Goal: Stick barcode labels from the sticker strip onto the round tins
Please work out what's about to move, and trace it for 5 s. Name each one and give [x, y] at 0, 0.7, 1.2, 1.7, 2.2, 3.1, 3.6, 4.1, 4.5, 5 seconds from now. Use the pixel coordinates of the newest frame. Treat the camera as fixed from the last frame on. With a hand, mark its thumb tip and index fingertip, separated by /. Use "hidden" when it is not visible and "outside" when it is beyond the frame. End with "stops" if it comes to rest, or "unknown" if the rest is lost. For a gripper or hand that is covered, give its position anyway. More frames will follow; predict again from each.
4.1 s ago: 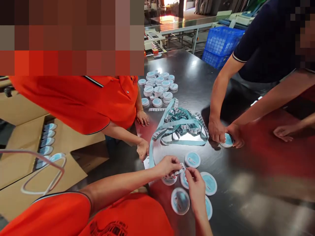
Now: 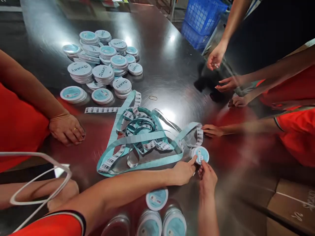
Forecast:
barcode sticker strip: hidden hidden hidden [130, 224] outside outside hidden hidden hidden hidden
right hand: [202, 159]/[203, 163] [201, 158]/[202, 163] [200, 158]/[206, 163] [138, 230]/[143, 218] outside [163, 229]/[165, 224] [160, 208]/[166, 212] [162, 203]/[167, 209] [162, 202]/[166, 208] [144, 221]/[154, 210]

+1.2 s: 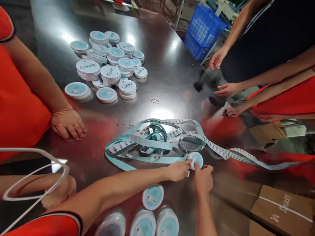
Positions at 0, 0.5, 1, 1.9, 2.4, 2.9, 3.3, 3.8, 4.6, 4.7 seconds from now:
barcode sticker strip: hidden [131, 219] outside outside hidden hidden hidden hidden outside outside
right hand: [196, 161]/[201, 167] [139, 224]/[142, 213] outside [159, 226]/[160, 222] [156, 207]/[161, 211] [158, 202]/[162, 209] [158, 201]/[162, 208] [142, 217]/[151, 208] outside outside

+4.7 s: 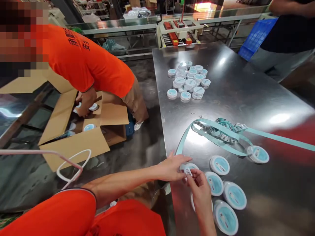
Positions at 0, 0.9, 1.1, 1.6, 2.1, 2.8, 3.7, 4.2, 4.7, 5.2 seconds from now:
barcode sticker strip: [183, 168] [174, 178] hidden hidden hidden hidden [179, 165] [187, 164] [194, 163] [201, 162]
round white and teal tin: [220, 165] [220, 165] [220, 165] [220, 165] [220, 165] [220, 165] [235, 160] [240, 166] [267, 178] [267, 178]
round white and teal tin: [191, 172] [191, 172] [191, 172] [191, 172] [191, 172] [191, 172] [191, 172] [220, 155] [233, 159] [285, 183]
left hand: [185, 176]/[192, 163] [175, 185]/[175, 184] [177, 188]/[176, 190] [180, 180]/[179, 186] [183, 179]/[180, 187] [180, 179]/[181, 188] [191, 158]/[192, 160] [212, 161]/[214, 163] [229, 165]/[229, 167] [215, 156]/[209, 157]
right hand: [188, 173]/[189, 172] [189, 178]/[188, 183] [211, 181]/[213, 186] [195, 173]/[198, 180] [195, 173]/[198, 179] [197, 172]/[205, 174] [227, 164]/[244, 167] [235, 166]/[258, 168] [241, 168]/[259, 164] [271, 179]/[300, 183]

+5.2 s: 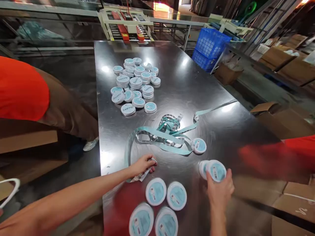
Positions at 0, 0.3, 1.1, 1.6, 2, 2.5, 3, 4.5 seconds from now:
barcode sticker strip: [144, 174] [146, 172] [139, 178] [125, 195] [91, 218] [89, 228] [102, 218] [116, 215]
round white and teal tin: [217, 171] [210, 170] stops
round white and teal tin: [199, 146] [199, 146] [213, 167] [219, 173] stops
round white and teal tin: [156, 191] [156, 191] [156, 191] [156, 191] [156, 191] [156, 191] [151, 174] [157, 171]
round white and teal tin: [142, 221] [142, 221] [142, 221] [142, 221] [142, 221] [141, 208] [131, 208] [131, 208]
left hand: [159, 162]/[156, 163] [159, 161]/[155, 162] [155, 168]/[152, 167] [137, 189]/[135, 188] [100, 215]/[94, 219] [90, 233]/[92, 232] [117, 206]/[116, 206] [143, 186]/[155, 178]
right hand: [206, 171]/[226, 167] [202, 158]/[216, 150] [205, 168]/[219, 159] [187, 171]/[202, 157] [108, 228]/[119, 207] [138, 216]/[154, 204] [142, 183]/[149, 173] [158, 175]/[161, 181]

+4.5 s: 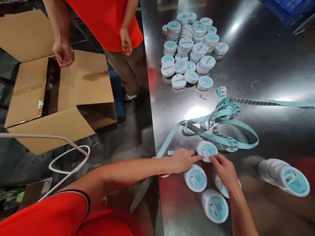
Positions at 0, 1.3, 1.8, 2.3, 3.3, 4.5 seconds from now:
barcode sticker strip: [166, 174] [165, 163] [167, 172] [168, 174] [171, 182] [159, 172]
round white and teal tin: [207, 151] [204, 150] [241, 164] [306, 187] stops
left hand: [191, 160]/[203, 157] [187, 150]/[192, 146] [184, 158]/[181, 163] unknown
right hand: [210, 156]/[211, 162] [205, 156]/[218, 147] unknown

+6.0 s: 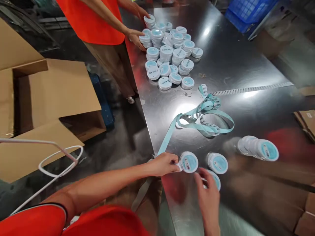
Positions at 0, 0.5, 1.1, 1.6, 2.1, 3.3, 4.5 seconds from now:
barcode sticker strip: [176, 168] [172, 166] [177, 181] [156, 174] [156, 175] [156, 173] [169, 167]
round white and teal tin: [189, 162] [186, 150] stops
round white and teal tin: [212, 180] [198, 170] stops
round white and teal tin: [218, 163] [218, 163] [218, 163] [218, 163] [218, 163] [218, 163] [188, 151]
left hand: [178, 170]/[175, 170] [184, 161]/[185, 163] [183, 181]/[181, 180] [189, 187]/[187, 187] [190, 184]/[188, 185] [189, 184]/[188, 185] [172, 170]/[174, 166]
right hand: [199, 174]/[201, 172] [194, 174]/[206, 167] [185, 179]/[183, 181] [203, 175]/[203, 180] [201, 173]/[202, 180] [214, 168]/[225, 163] [172, 165]/[172, 170]

